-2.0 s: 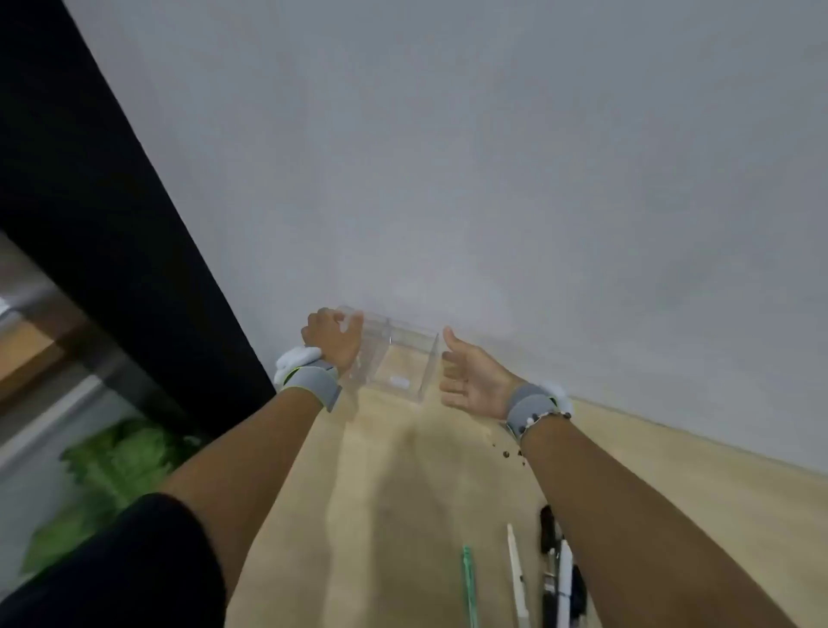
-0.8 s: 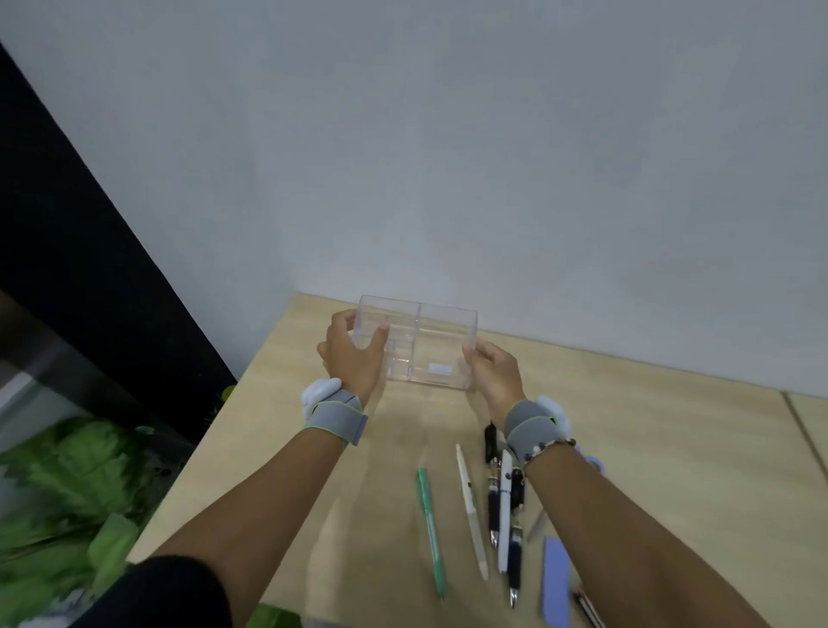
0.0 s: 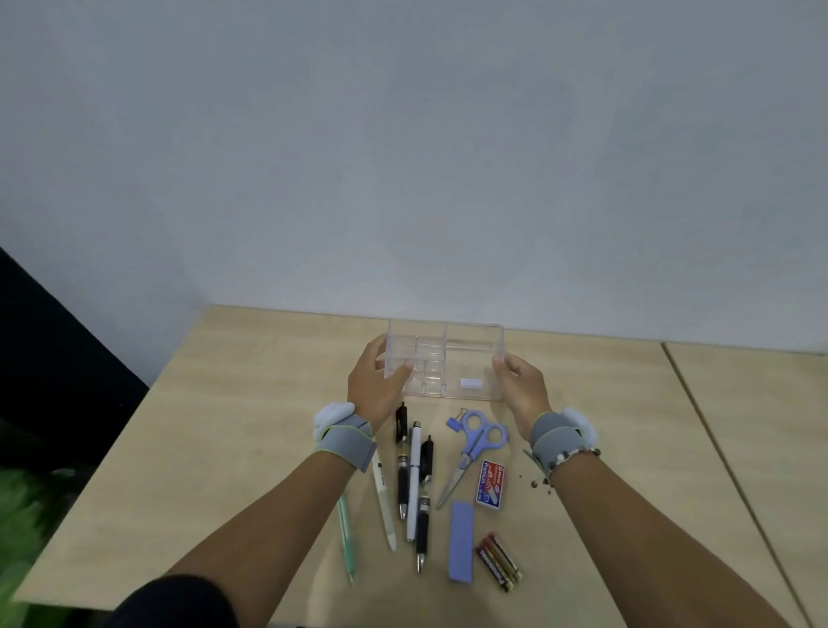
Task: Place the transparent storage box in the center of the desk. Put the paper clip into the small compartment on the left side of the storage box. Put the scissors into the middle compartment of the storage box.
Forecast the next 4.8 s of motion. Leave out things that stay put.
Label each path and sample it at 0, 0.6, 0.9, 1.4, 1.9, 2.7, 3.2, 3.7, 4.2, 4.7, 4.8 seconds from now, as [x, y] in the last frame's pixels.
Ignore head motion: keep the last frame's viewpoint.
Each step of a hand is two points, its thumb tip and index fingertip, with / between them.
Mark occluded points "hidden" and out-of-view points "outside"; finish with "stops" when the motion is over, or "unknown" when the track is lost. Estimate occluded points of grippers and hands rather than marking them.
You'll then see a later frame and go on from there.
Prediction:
small blue binder clip: [454, 422] [454, 422] [454, 422] [425, 373] [431, 371] [421, 380] stops
blue-handled scissors: [470, 452] [470, 452] [470, 452] [470, 452] [470, 452] [481, 436] [475, 413] [480, 327] [467, 340] stops
left hand: [410, 360]/[393, 333] [456, 405]/[457, 397] [451, 439]/[455, 426] [424, 382]/[425, 373] [419, 383]/[421, 381] [501, 443]/[483, 404] [492, 387]/[491, 371] [485, 298]/[489, 288] [467, 327]/[471, 306] [491, 410]/[484, 401] [502, 462]/[491, 432]

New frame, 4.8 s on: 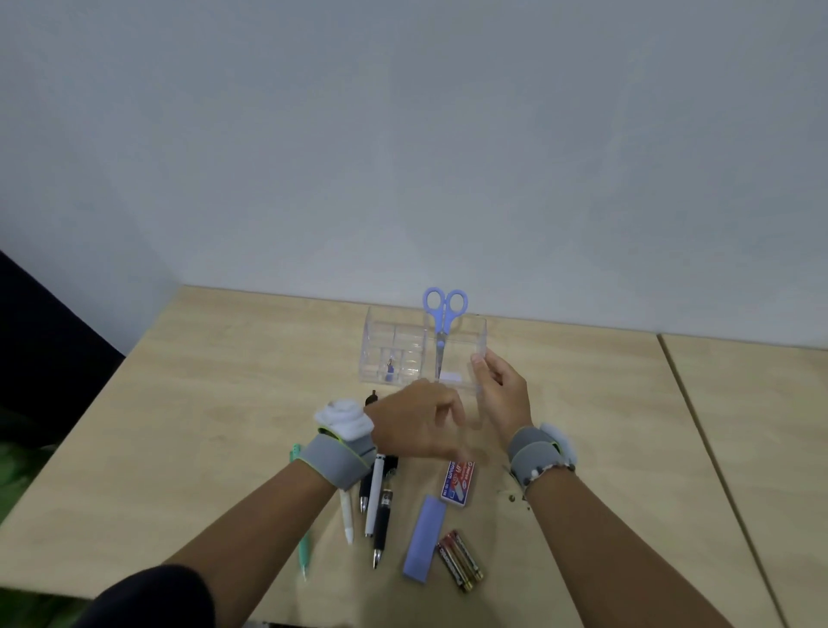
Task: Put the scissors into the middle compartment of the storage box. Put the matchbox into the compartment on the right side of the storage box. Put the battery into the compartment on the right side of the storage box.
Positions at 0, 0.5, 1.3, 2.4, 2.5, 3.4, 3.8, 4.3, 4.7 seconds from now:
red and blue matchbox: [457, 482] [466, 447] [471, 369] stops
pack of batteries: [459, 561] [459, 561] [459, 561] [484, 482] [483, 422] [463, 359] [470, 365] stops
left hand: [468, 456]/[461, 425] [473, 467]/[467, 424] [477, 392]/[464, 368] [483, 495]/[481, 477] [480, 430]/[482, 428] [473, 353]/[466, 351] [464, 361]/[461, 370] [471, 370]/[465, 361] [462, 457]/[466, 439]
right hand: [473, 356]/[476, 348] [477, 357]/[480, 348] [495, 351]/[472, 351] stops

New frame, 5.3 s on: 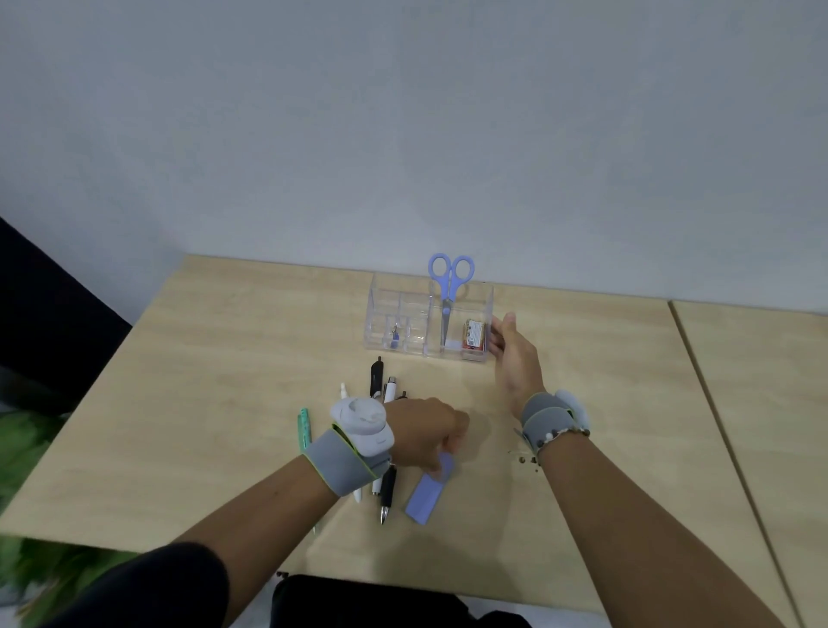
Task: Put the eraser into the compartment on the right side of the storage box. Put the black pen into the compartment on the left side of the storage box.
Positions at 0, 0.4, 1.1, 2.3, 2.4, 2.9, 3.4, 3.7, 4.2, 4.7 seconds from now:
long purple eraser: [428, 491] [430, 492] [460, 314] [458, 338] [457, 339] stops
bunch of black and white pens: [384, 473] [384, 473] [384, 473] [384, 473] [384, 473] [384, 473] [384, 473] [378, 448] [398, 446] [418, 343]
left hand: [440, 470]/[449, 443] [438, 488]/[449, 446] [449, 295]/[466, 287] [430, 320]/[443, 321] [417, 354]/[426, 352] [422, 340]/[441, 347] [401, 393]/[385, 366] [409, 420]/[378, 387] [418, 409]/[405, 412] [428, 314]/[407, 314]
right hand: [506, 315]/[477, 318] [505, 317]/[478, 318] [504, 314]/[476, 317] [505, 316]/[479, 318] [505, 315]/[479, 318] [505, 316]/[478, 318] [483, 324]/[482, 319] stops

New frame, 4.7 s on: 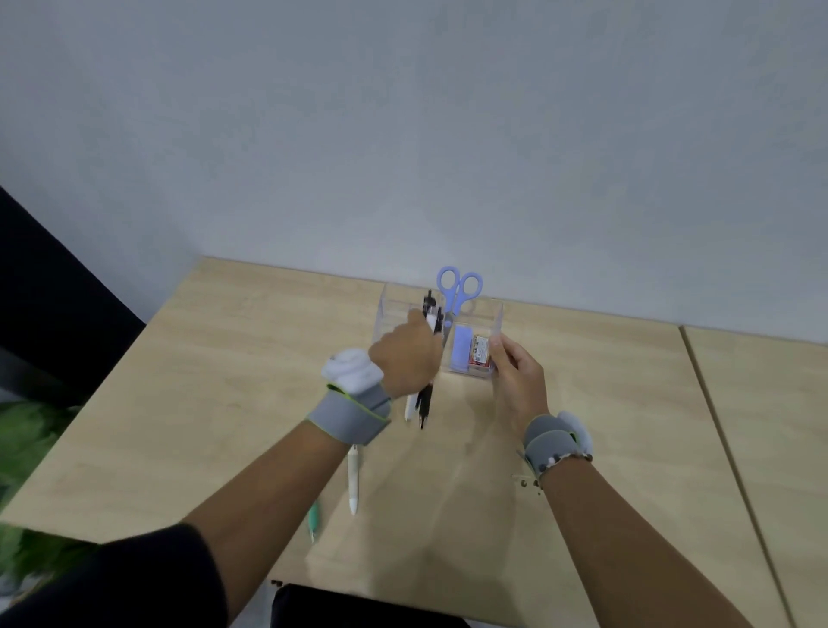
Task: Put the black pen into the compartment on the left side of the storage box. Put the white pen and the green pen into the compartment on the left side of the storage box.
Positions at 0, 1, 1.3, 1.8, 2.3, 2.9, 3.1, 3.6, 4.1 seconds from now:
bunch of black and white pens: [427, 359] [434, 285] stops
white pen and green pen pair: [335, 492] [335, 492] [335, 492] [335, 492] [335, 492] [335, 492] [330, 476] [353, 417] [391, 301]
left hand: [437, 329]/[416, 327] [438, 273]/[426, 276] [444, 295]/[429, 289] [444, 298]/[428, 287] [422, 314]/[393, 271] [364, 427]/[312, 392] [364, 438]/[327, 396] [368, 454]/[351, 461] [402, 290]/[396, 278]
right hand: [492, 339]/[490, 333] [492, 340]/[492, 334] [491, 340]/[490, 333] [492, 340]/[490, 333] [491, 341]/[489, 333] [490, 348]/[489, 339] [488, 356]/[489, 342] stops

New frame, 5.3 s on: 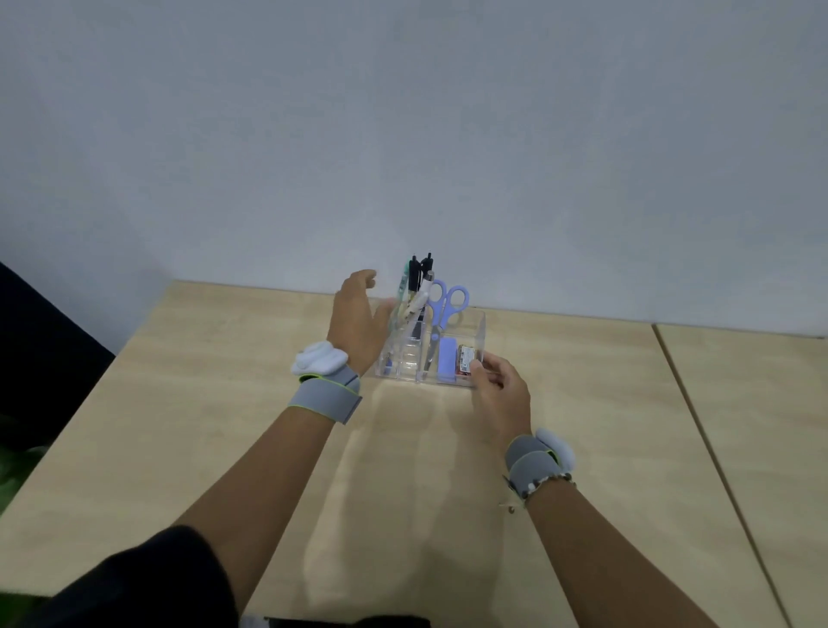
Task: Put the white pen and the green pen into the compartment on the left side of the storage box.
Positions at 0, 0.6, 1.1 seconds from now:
transparent storage box: [427, 346] [450, 336] [565, 322]
left hand: [390, 300]/[372, 276] [385, 318]/[392, 308] [510, 304]/[506, 291]
right hand: [475, 363]/[476, 353] [507, 351]/[499, 343] [631, 338]/[618, 328]

